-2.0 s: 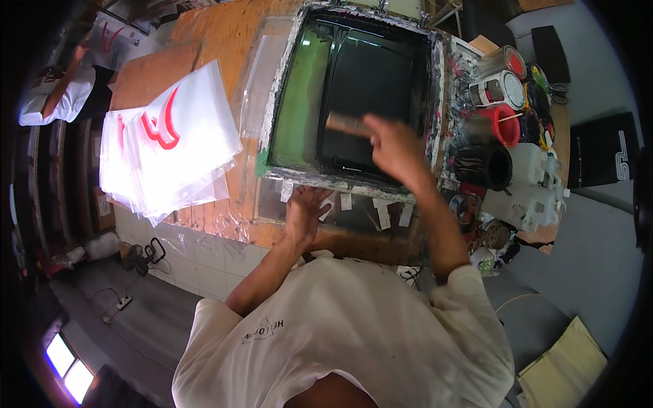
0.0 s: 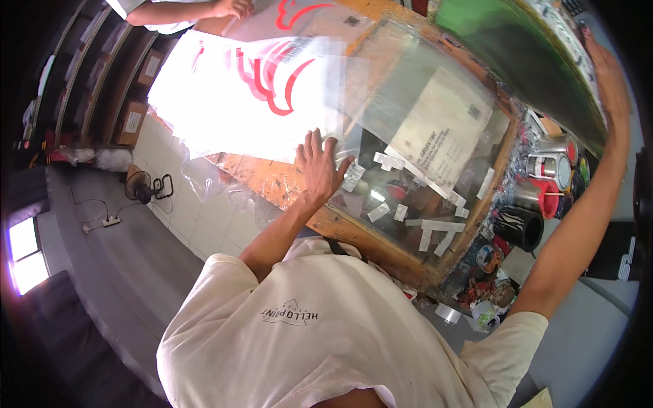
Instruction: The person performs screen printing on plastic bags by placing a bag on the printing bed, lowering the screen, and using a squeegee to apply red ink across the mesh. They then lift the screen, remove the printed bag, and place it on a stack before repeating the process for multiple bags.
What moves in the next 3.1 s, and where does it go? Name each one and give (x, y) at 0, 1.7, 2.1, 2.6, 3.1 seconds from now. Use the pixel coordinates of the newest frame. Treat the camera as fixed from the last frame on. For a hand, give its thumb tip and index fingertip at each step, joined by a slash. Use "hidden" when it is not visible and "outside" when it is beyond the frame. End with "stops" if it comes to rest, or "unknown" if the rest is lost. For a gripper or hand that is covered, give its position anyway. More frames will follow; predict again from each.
wooden squeegee: hidden hidden (481, 156) (417, 192) (455, 110)
screen printing frame: (525, 66) hidden (475, 127) (439, 126) (439, 126)
plastic bag with red logo: (291, 97) (432, 110) hidden hidden hidden
left hand: (344, 156)/(334, 138) (417, 169)/(424, 143) (405, 178)/(408, 153) (374, 182)/(377, 180) (369, 190)/(371, 189)
right hand: (585, 38)/(588, 41) (558, 3)/(566, 44) (461, 147)/(479, 145) (413, 205)/(412, 182) (449, 115)/(451, 100)

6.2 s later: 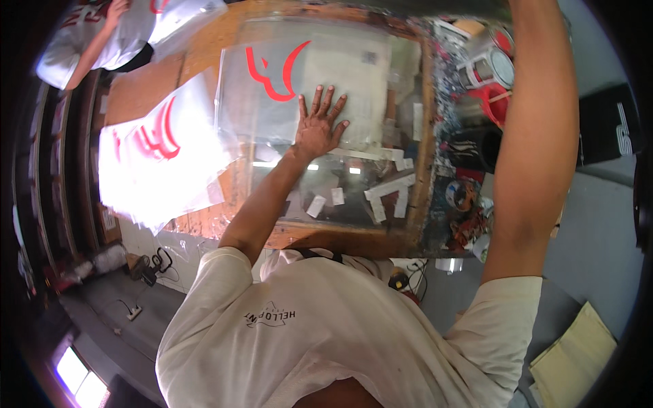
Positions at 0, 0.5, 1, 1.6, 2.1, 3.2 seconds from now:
wooden squeegee: hidden hidden hidden (359, 67) (349, 88) (354, 54)

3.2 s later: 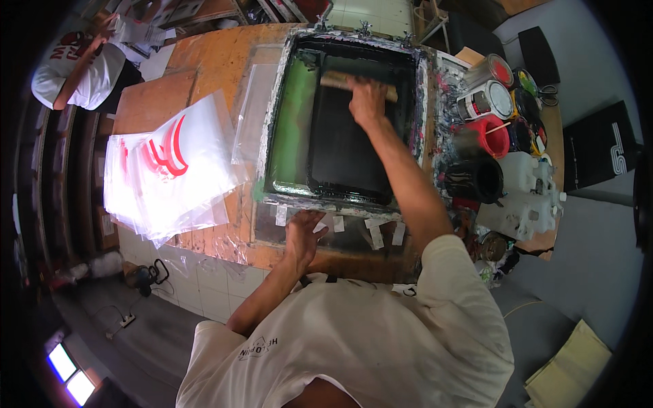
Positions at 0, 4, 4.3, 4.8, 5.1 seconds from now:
wooden squeegee: (359, 86) hidden hidden (347, 182) (347, 183)
screen printing frame: (345, 120) hidden (338, 82) (341, 123) (343, 120)
plastic bag with red logo: (173, 165) (316, 115) (302, 135) hidden hidden
left hand: (309, 214)/(309, 210) (343, 175)/(342, 149) (327, 180)/(312, 145) (305, 203)/(310, 201) (306, 210)/(309, 208)
right hand: (357, 94)/(350, 79) outside (325, 74)/(376, 72) (355, 194)/(343, 172) (345, 193)/(338, 176)

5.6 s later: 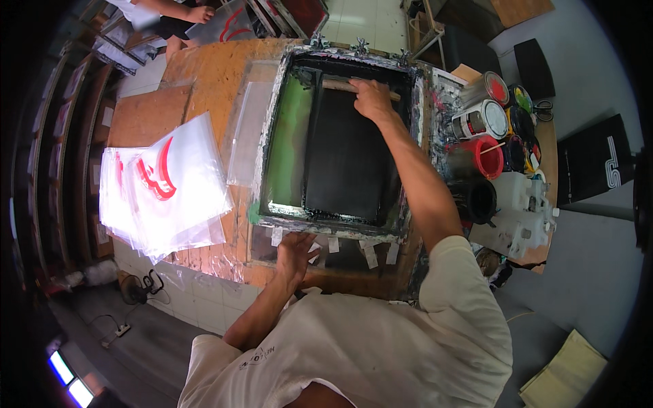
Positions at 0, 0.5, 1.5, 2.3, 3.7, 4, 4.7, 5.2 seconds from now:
wooden squeegee: (361, 89) (348, 212) hidden hidden hidden hidden (361, 88) (350, 153)
screen printing frame: (337, 141) (332, 139) outside (360, 26) hidden hidden (335, 144) (333, 137)
plastic bag with red logo: hidden hidden (278, 112) (170, 44) stops
plastic bag with red logo: (166, 186) (166, 186) (166, 186) (196, 186) (306, 134) (309, 131) hidden hidden
left hand: (294, 233)/(301, 234) (291, 229)/(300, 221) (201, 134)/(201, 140) (263, 216)/(249, 208) (337, 195)/(332, 167) (339, 191)/(333, 164) (299, 230)/(302, 233) (305, 227)/(308, 227)
right hand: (358, 97)/(348, 79) (346, 231)/(345, 208) outside outside unknown

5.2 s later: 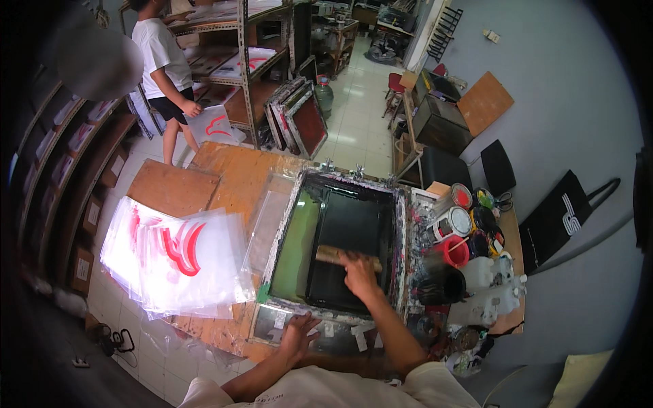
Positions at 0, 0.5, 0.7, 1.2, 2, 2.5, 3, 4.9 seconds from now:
wooden squeegee: (349, 259) (341, 308) (341, 306) (357, 214) (362, 283) hidden hidden hidden
screen printing frame: (337, 245) (337, 251) (338, 248) (340, 249) (337, 250) (379, 186) (383, 169) hidden
plastic bag with red logo: hidden hidden hidden hidden hidden (319, 245) (238, 230) (206, 136)
plastic bag with red logo: (186, 260) (186, 260) (186, 260) (186, 260) (186, 260) (186, 260) (186, 260) (315, 242)
left hand: (308, 314)/(308, 315) (305, 313)/(310, 310) (304, 315)/(307, 313) (299, 320)/(304, 319) (309, 297)/(320, 292) (264, 245)/(253, 244) (185, 226)/(173, 222) (334, 289)/(334, 268)
right hand: (349, 272)/(342, 253) (343, 316)/(335, 301) (341, 317)/(333, 298) (355, 224)/(350, 210) (352, 289)/(363, 278) (405, 160)/(425, 154) (407, 113)/(414, 112) unknown

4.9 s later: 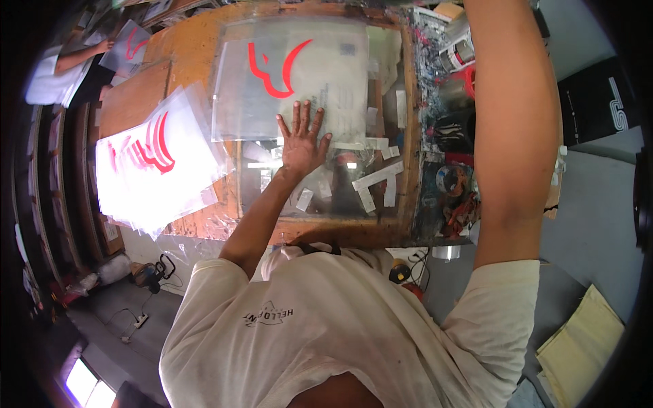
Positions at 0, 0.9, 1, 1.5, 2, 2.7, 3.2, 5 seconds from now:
wooden squeegee: hidden (332, 160) (332, 157) (342, 38) (338, 157) hidden hidden hidden
screen printing frame: hidden (320, 84) (321, 81) (326, 83) (319, 80) outside outside hidden
plastic bag with red logo: (291, 82) hidden hidden hidden hidden (299, 79) (220, 87) (174, 59)
plastic bag with red logo: (163, 161) (163, 161) (163, 161) (163, 161) (163, 161) (163, 161) (163, 161) (301, 76)
left hand: (328, 135)/(322, 108) (290, 173)/(298, 169) (292, 176)/(298, 172) (287, 180)/(293, 180) (280, 177)/(286, 174) (230, 92)/(213, 98) (168, 108)/(161, 113) (330, 134)/(322, 108)

